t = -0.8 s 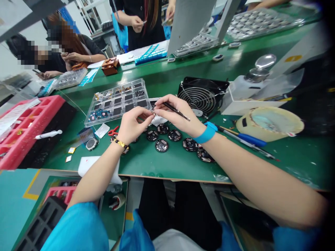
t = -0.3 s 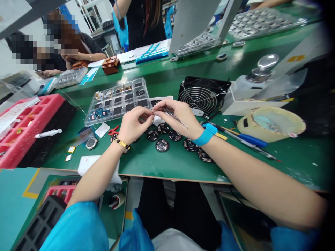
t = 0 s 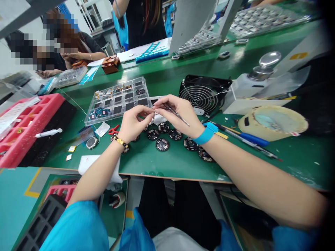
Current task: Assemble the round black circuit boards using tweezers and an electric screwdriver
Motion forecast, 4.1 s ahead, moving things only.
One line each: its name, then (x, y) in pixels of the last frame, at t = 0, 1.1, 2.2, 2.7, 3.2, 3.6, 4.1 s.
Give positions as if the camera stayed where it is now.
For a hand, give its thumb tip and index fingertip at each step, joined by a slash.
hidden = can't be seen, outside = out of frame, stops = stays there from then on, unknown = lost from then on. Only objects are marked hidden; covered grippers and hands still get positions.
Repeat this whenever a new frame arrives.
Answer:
black metal tweezers: (175, 114) (174, 115) (173, 116) (173, 117) (181, 106) (181, 106) (178, 108)
left hand: (153, 115)/(154, 114) (151, 114)/(152, 114) (151, 115)/(153, 116) (149, 115)/(148, 119) (148, 106)/(147, 110) (156, 110)/(151, 113) (155, 114)/(153, 115)
right hand: (156, 110)/(155, 107) (155, 110)/(156, 110) (154, 112)/(155, 110) (153, 113)/(154, 111) (158, 103)/(161, 101) (158, 102)/(161, 100) (155, 105)/(157, 104)

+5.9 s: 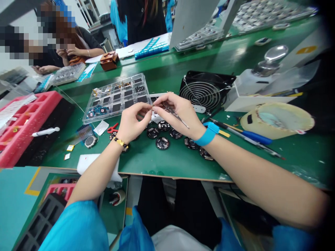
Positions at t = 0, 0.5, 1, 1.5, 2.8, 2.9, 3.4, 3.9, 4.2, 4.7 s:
black metal tweezers: (176, 116) (175, 117) (173, 119) (175, 118) (184, 99) (185, 98) (184, 96) (180, 105) (179, 105) (179, 107)
tiny gold flex component: (152, 107) (153, 107) (153, 108) (150, 109) (157, 104) (157, 104) (157, 102) (155, 109) (153, 108) (156, 110)
left hand: (152, 112)/(154, 111) (152, 113)/(155, 112) (152, 113)/(155, 114) (148, 114)/(149, 115) (147, 102)/(143, 104) (147, 101)/(143, 106) (150, 103)/(146, 105) (126, 89)/(129, 106) (142, 98)/(140, 102) (153, 111)/(155, 110)
right hand: (154, 110)/(155, 107) (154, 109)/(156, 107) (155, 110)/(155, 109) (154, 110)/(155, 108) (161, 99)/(162, 96) (161, 100)/(161, 97) (162, 98)/(162, 95) (156, 103)/(157, 103) stops

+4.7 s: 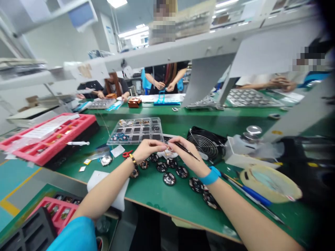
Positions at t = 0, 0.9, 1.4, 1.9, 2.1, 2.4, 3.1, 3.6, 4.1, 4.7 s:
black metal tweezers: (186, 150) (185, 151) (182, 153) (181, 150) (180, 151) (178, 156) (175, 157) (173, 159) (176, 161) (174, 162)
tiny gold flex component: (168, 147) (167, 140) hidden hidden hidden hidden hidden hidden hidden hidden
left hand: (166, 148)/(167, 146) (163, 143)/(160, 142) (140, 115)/(138, 114) (130, 118)/(129, 127) (124, 167)/(112, 185) (116, 241)/(112, 243) (76, 195)/(78, 203) (138, 124)/(139, 121) (149, 120)/(147, 119) (139, 120)/(137, 118)
right hand: (168, 143)/(168, 143) (172, 141)/(170, 141) (172, 143)/(169, 144) (171, 143)/(168, 143) (170, 144)/(168, 143) (166, 148)/(164, 147) (165, 151)/(162, 149) (165, 151)/(162, 153) (167, 151)/(165, 153) (167, 152)/(166, 155)

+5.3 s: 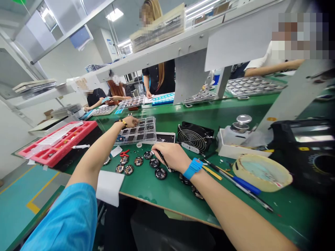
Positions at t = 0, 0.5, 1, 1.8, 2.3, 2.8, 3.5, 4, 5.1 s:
black metal tweezers: (163, 160) (164, 158) (163, 158) (164, 159) (156, 169) (160, 170) (162, 169) (160, 163) (167, 146)
left hand: (134, 126)/(138, 123) (134, 124)/(131, 123) stops
right hand: (154, 150)/(154, 153) (156, 150)/(155, 152) (158, 150)/(157, 154) (156, 151)/(155, 153) (151, 157)/(150, 157) (152, 158)/(153, 160) (153, 157)/(153, 159) (152, 154)/(151, 156) (150, 146)/(152, 150)

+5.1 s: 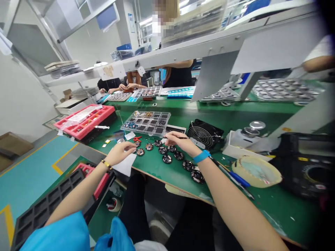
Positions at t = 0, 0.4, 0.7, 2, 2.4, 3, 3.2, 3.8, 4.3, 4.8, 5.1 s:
black metal tweezers: (180, 137) (181, 130) (179, 127) (180, 129) (182, 129) (184, 129) (184, 130) (182, 134) (190, 135) (191, 143) (186, 141)
round black circuit board: (149, 146) (150, 147) (151, 145) (164, 128) (165, 128) (160, 120) (154, 116) (153, 115) (153, 118) (157, 120) (161, 123)
left hand: (136, 149)/(137, 148) (149, 145)/(149, 144) (151, 144)/(151, 143) (169, 131)/(169, 125) (168, 131)/(171, 127) (163, 119)/(161, 116) (155, 113)/(154, 112) (154, 112)/(154, 111) (155, 115)/(154, 112) (159, 117)/(158, 115) (164, 120)/(163, 118)
right hand: (165, 135)/(165, 139) (174, 126)/(167, 130) (183, 121)/(174, 127) (171, 130)/(170, 131) (171, 130)/(172, 133) (177, 133)/(178, 135) (178, 135)/(178, 136) (181, 138)/(181, 140) (187, 142)/(188, 144) (192, 147)/(195, 147) (188, 145)/(189, 146)

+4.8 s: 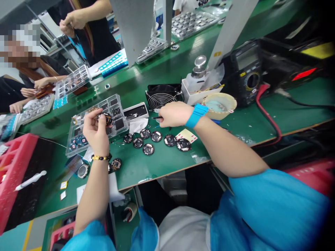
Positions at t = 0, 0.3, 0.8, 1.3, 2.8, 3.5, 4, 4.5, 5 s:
black metal tweezers: (158, 118) (151, 119) (146, 105) (141, 115) (141, 119) (143, 117) (143, 119) stops
round black circuit board: (105, 119) (111, 120) (121, 121) (123, 122) (128, 125) (126, 122) (128, 125) (130, 121) (130, 119)
left hand: (104, 115)/(102, 112) (112, 115)/(109, 112) (122, 118)/(119, 113) (128, 120)/(123, 115) (130, 122)/(128, 118) (128, 120)/(125, 116) (131, 123)/(129, 118) stops
right hand: (161, 122)/(163, 119) (156, 122)/(157, 121) (139, 108)/(140, 116) (131, 121)/(130, 123) (136, 123)/(138, 127) (132, 120)/(135, 124) (135, 123)/(136, 126) (139, 123)/(138, 123) (138, 124)/(138, 125)

